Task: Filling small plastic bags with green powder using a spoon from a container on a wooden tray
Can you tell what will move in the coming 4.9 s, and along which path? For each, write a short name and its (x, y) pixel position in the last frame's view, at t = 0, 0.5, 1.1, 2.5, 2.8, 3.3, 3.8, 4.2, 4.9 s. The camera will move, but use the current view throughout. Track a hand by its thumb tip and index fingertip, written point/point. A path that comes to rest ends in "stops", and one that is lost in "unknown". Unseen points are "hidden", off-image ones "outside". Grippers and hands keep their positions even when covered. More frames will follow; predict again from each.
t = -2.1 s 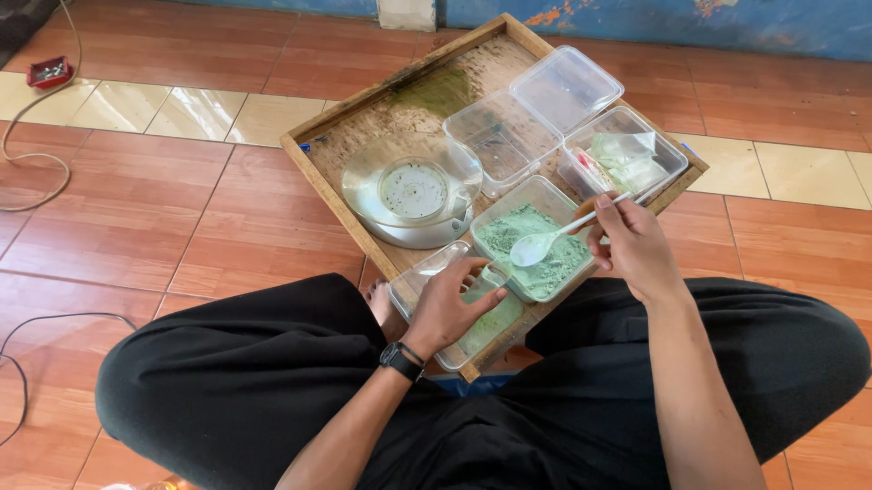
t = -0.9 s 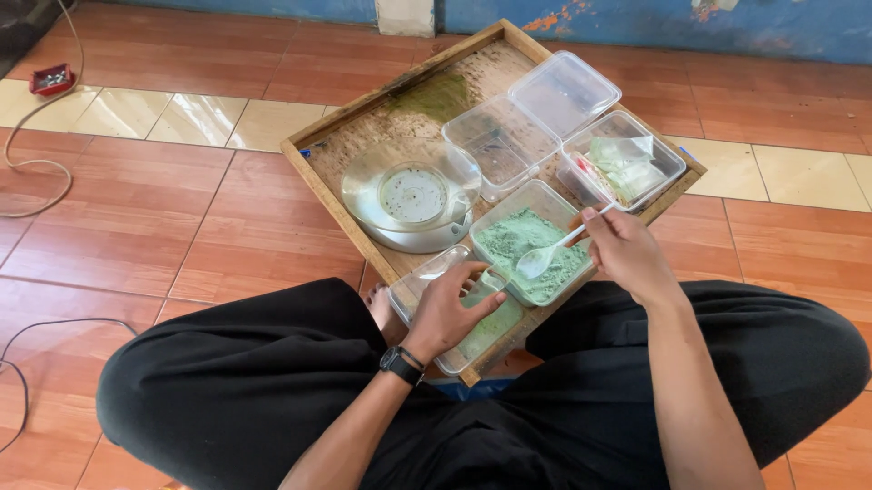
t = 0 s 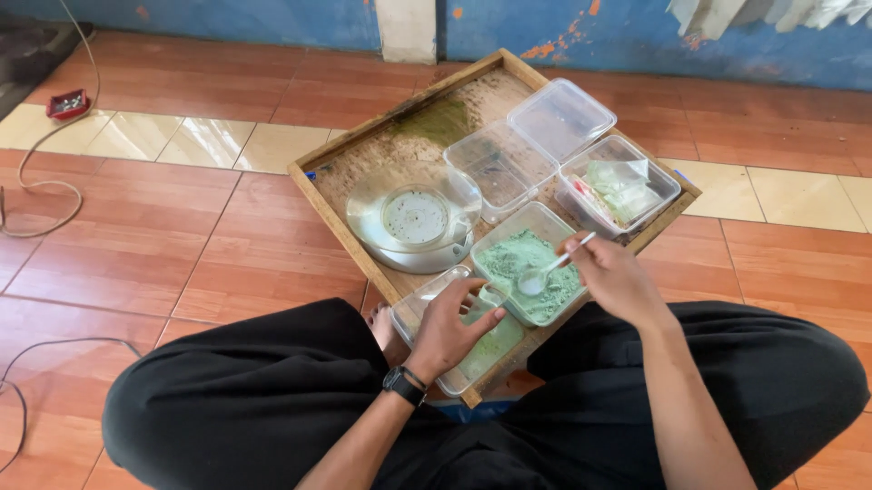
white plastic spoon: (552, 267) (558, 262) (549, 251) (540, 261) (554, 253) (551, 265) (545, 253) (554, 245) (556, 257)
right hand: (573, 242)/(563, 253) (589, 232)/(575, 249) (587, 234)/(563, 242) (580, 239)/(555, 249) (586, 229)/(564, 241) (573, 242)/(561, 258) (588, 225)/(563, 241) (589, 225)/(564, 235) (589, 230)/(571, 247)

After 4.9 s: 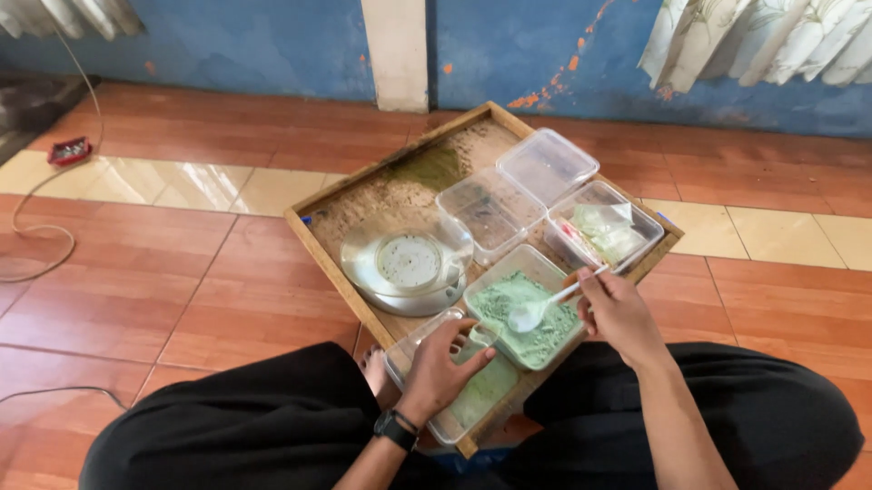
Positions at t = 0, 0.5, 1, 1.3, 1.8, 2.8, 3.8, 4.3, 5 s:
white plastic spoon: (550, 302) (535, 307) (566, 296) (570, 295) (561, 300) (558, 303) stops
right hand: (582, 276)/(565, 292) (574, 280)/(554, 289) (588, 271)/(581, 290) (590, 274)/(581, 291) (577, 279)/(570, 296) (564, 281)/(566, 299) (562, 280)/(567, 301) (561, 280)/(561, 301) (561, 288)/(562, 306)

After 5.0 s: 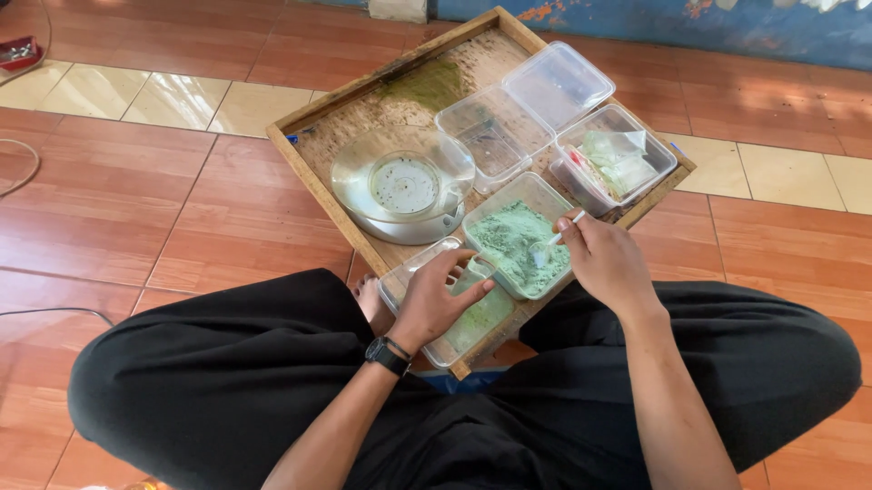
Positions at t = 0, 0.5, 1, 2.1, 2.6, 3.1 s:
right hand: (566, 220)/(565, 239) (571, 214)/(569, 236) (568, 216)/(566, 232) (581, 209)/(565, 230) stops

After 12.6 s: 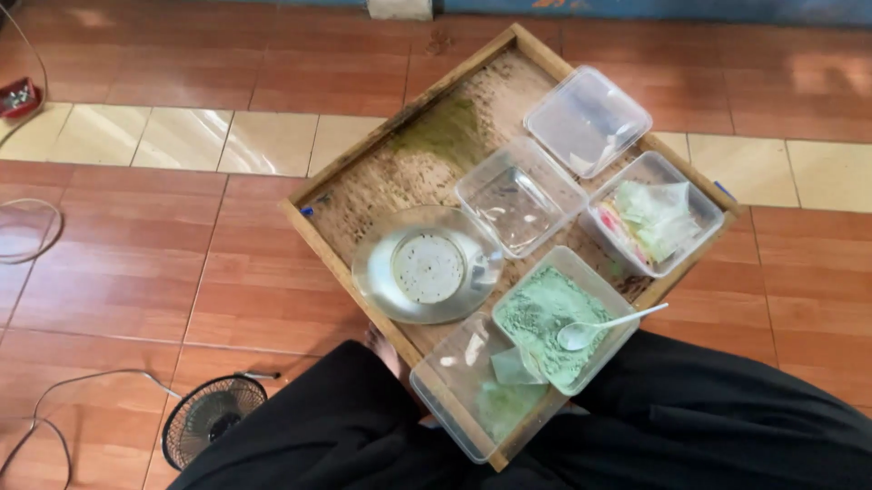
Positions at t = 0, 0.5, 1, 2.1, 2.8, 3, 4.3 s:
white plastic spoon: (605, 325) (605, 325) (605, 325) (596, 324) (590, 309) stops
small clear plastic bag: (514, 367) (514, 367) (514, 367) (458, 352) (474, 333) (485, 332) (503, 353)

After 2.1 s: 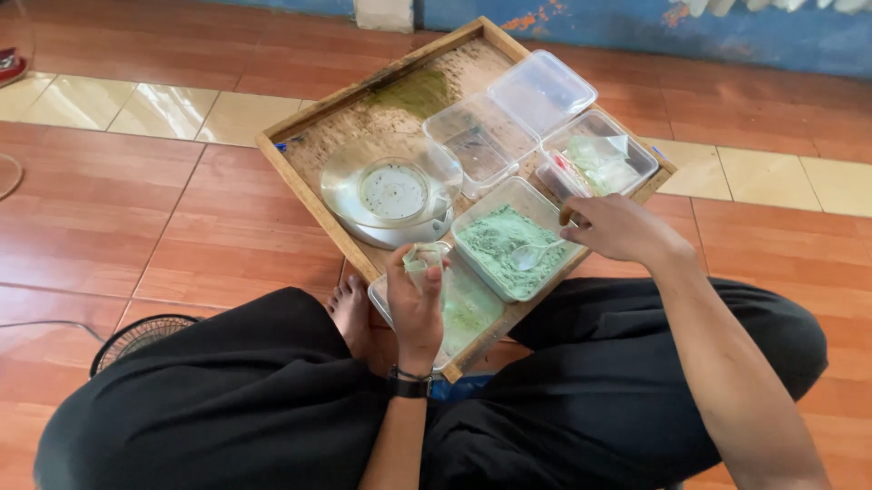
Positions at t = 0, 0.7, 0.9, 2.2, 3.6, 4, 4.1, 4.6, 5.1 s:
white plastic spoon: (548, 248) (540, 219) (534, 221) (537, 218) (539, 214) (552, 226) (554, 226) (545, 231) (569, 212)
small clear plastic bag: (425, 263) (440, 231) (450, 236) (466, 263) (474, 279) (468, 282) (470, 285) (480, 292) (482, 296)
left hand: (439, 265)/(422, 246) (430, 224)/(443, 199) (456, 239)/(448, 217) (491, 261)/(467, 237) (486, 273)/(473, 252) (477, 278)/(466, 257) (480, 280)/(468, 259) (506, 294)/(484, 265) (509, 299)/(485, 268)
right hand: (569, 232)/(572, 223) (550, 199)/(546, 208) (543, 199)/(540, 211) (564, 179)/(547, 194) (563, 180)/(549, 192) (577, 193)/(563, 209) (593, 189)/(575, 204) (597, 180)/(575, 201) (610, 175)/(585, 191)

